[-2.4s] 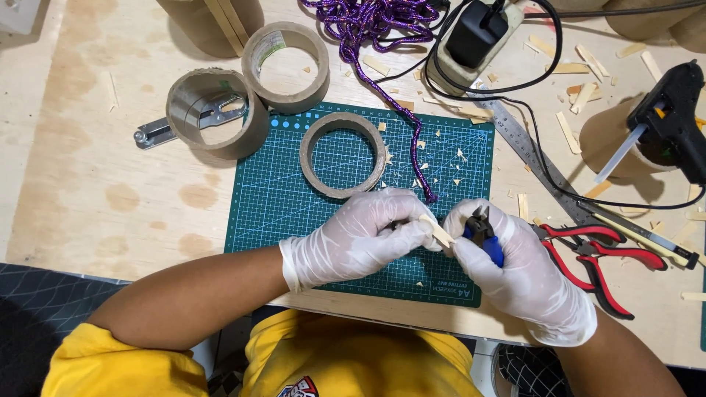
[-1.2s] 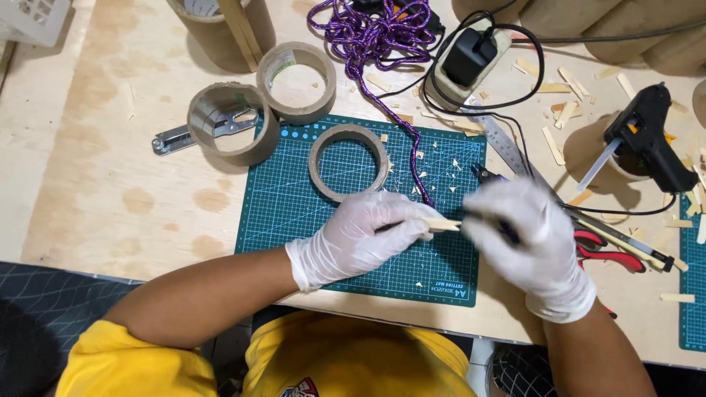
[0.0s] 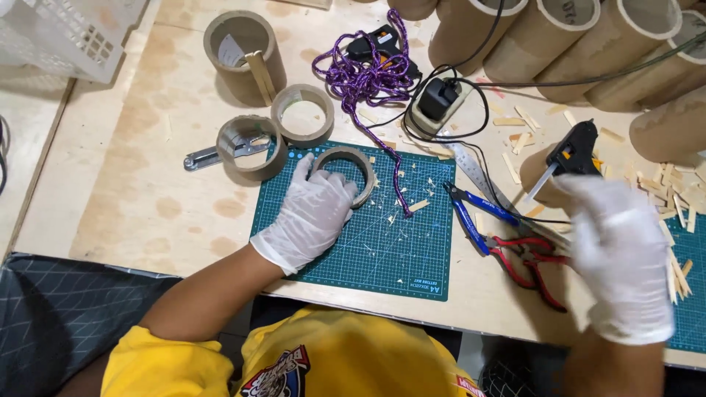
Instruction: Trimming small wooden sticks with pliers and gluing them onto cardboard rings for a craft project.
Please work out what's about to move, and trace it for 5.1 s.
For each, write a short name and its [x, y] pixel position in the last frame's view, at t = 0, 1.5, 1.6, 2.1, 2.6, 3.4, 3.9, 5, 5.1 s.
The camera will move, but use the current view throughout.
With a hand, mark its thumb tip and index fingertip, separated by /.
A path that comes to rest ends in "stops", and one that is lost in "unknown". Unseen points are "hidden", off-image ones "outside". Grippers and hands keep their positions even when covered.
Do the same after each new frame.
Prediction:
cardboard ring with glued-on sticks: [343, 176] [369, 166] [369, 168] [368, 167] [374, 170] [394, 234] [395, 192] [377, 173] [378, 176]
black hot glue gun with glue stick: [574, 152] [464, 215] [452, 234] [435, 223] [444, 223] [463, 229] [469, 207] [447, 232] [443, 224]
left hand: [338, 197]/[343, 197] [377, 199]/[394, 190] [378, 207]/[381, 162] [376, 207]/[370, 169] [385, 210]/[388, 167] [379, 229]/[390, 235] [385, 225]/[407, 209] [376, 209]/[390, 210] [375, 212]/[382, 206]
right hand: [584, 205]/[561, 178] [487, 234]/[445, 207] [454, 246]/[432, 226] [430, 242]/[410, 213] [410, 237]/[408, 192] [444, 242]/[429, 226] [456, 233]/[441, 196] [452, 246]/[416, 226] [445, 245]/[421, 216]

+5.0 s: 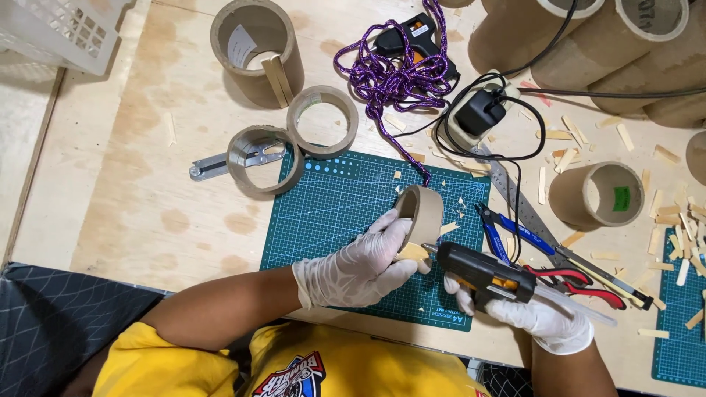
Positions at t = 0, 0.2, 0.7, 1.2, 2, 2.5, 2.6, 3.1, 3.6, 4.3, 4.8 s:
cardboard ring with glued-on sticks: [419, 223] [420, 225] [417, 220] [415, 216] [407, 207] stops
left hand: [415, 264]/[428, 258] [413, 265]/[419, 252] [416, 253]/[432, 229] [418, 248]/[416, 243] [409, 234]/[419, 229] [412, 238]/[420, 231] [413, 239]/[419, 230] [412, 238]/[419, 233] [414, 239]/[419, 231] [412, 239]/[419, 229] [416, 240]/[423, 219]
right hand: [491, 294]/[450, 263] [486, 296]/[456, 251] [481, 300]/[456, 258] [469, 291]/[460, 273] [465, 282]/[454, 269] [466, 280]/[453, 266] [464, 280]/[453, 265] [458, 279]/[456, 259] [456, 279]/[454, 265] [458, 277]/[464, 275] [460, 277]/[467, 276]

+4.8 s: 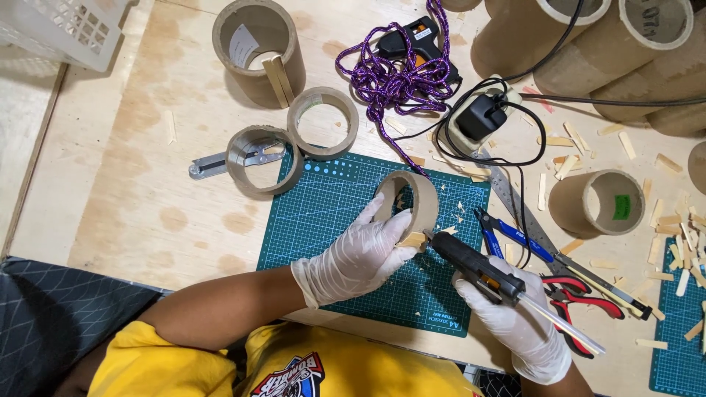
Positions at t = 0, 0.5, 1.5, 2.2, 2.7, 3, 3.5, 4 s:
cardboard ring with glued-on sticks: [407, 210] [411, 208] [410, 202] [425, 209] [428, 214] [427, 218] stops
small notched wooden stick: [448, 230] [448, 230] hidden [479, 243] [491, 245] [480, 242] [462, 237] [447, 240]
black hot glue gun with glue stick: [478, 269] [523, 259] [635, 198] stops
left hand: [414, 242]/[422, 221] [414, 249]/[419, 225] [421, 240]/[437, 199] [431, 243]/[444, 225] [429, 248]/[446, 231] [430, 251]/[448, 229] [441, 255]/[450, 218] [449, 259]/[457, 216]
right hand: [458, 281]/[465, 280] [531, 295]/[533, 244] [454, 248]/[444, 237] [482, 243]/[484, 218] [480, 250]/[477, 224] [480, 241]/[483, 228] [467, 242]/[467, 231] [460, 249]/[457, 236]

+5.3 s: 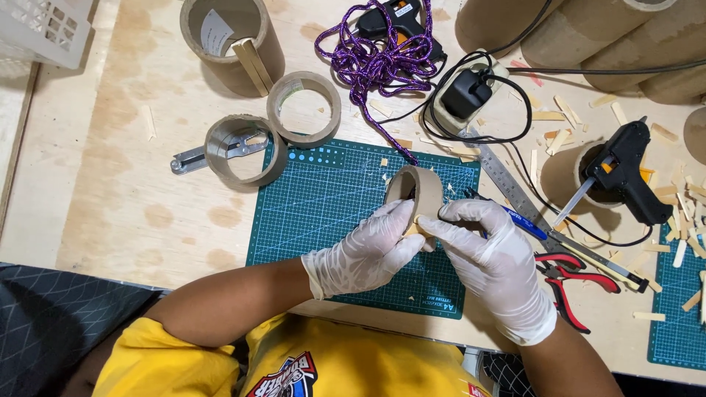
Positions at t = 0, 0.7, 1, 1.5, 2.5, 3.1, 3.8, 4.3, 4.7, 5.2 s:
left hand: [423, 237]/[430, 212] [414, 231]/[428, 212] [428, 241]/[430, 240] [430, 243]/[443, 210] [431, 242]/[443, 229] [429, 239]/[438, 230] [428, 231]/[439, 224] [416, 222]/[428, 222] [414, 228]/[422, 225] [420, 234]/[421, 230]
right hand: [440, 231]/[436, 213] [443, 227]/[421, 217] [466, 226]/[447, 203] [435, 225]/[451, 190] [435, 223]/[438, 195] [430, 228]/[434, 197] [439, 225]/[438, 205] [442, 233]/[442, 222] [440, 239]/[441, 226] [439, 237]/[437, 227]

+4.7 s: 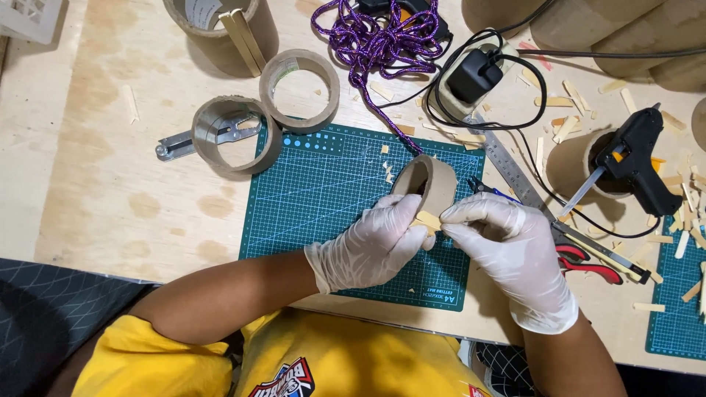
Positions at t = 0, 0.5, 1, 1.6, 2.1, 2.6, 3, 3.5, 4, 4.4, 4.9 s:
left hand: [420, 221]/[427, 217] [425, 226]/[426, 222] [428, 227]/[439, 219] [427, 226]/[436, 209] [431, 232]/[439, 215] [430, 236]/[443, 219] [429, 234]/[443, 221] [426, 223]/[438, 219] [428, 216]/[432, 224] [425, 212]/[424, 225] [425, 226]/[427, 207]
right hand: [446, 231]/[447, 218] [446, 230]/[445, 219] [458, 222]/[452, 213] [452, 221]/[446, 215] [449, 222]/[445, 214] [453, 222]/[443, 214] [454, 215]/[445, 207] [448, 216]/[444, 212] [457, 216]/[446, 204] [440, 219]/[441, 202] [440, 220]/[437, 202]

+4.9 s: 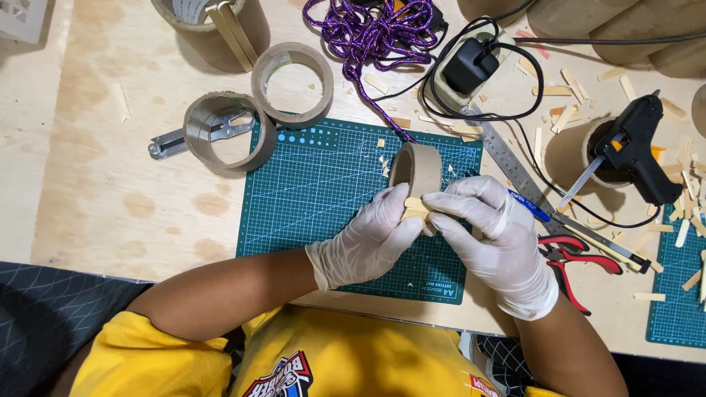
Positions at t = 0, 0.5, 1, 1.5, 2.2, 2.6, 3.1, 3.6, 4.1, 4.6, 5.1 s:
cardboard ring with glued-on sticks: [415, 183] [415, 185] [413, 167] [418, 178] [425, 177] [423, 179] [419, 179] [422, 179] [417, 176] [391, 180] [396, 199]
small notched wooden stick: [418, 204] [418, 207] [417, 186] [433, 200] [436, 199] [431, 199] [433, 200] [433, 204] [431, 199] [384, 191] [393, 227]
left hand: [420, 221]/[423, 201] [419, 214]/[427, 186] [431, 208]/[433, 163] [422, 203]/[434, 186] [428, 215]/[437, 197] [427, 204]/[437, 190] [419, 202]/[436, 191] [425, 205]/[438, 202] [436, 201]/[445, 172] [402, 190]/[412, 193] [407, 233]/[422, 221]
right hand: [435, 215]/[432, 197] [436, 217]/[425, 204] [424, 221]/[431, 187] [449, 216]/[445, 194] [431, 226]/[443, 180] [429, 223]/[444, 180] [431, 224]/[451, 175] [430, 225]/[446, 181] [423, 226]/[434, 177] [576, 271]/[581, 252] [487, 245]/[504, 220]

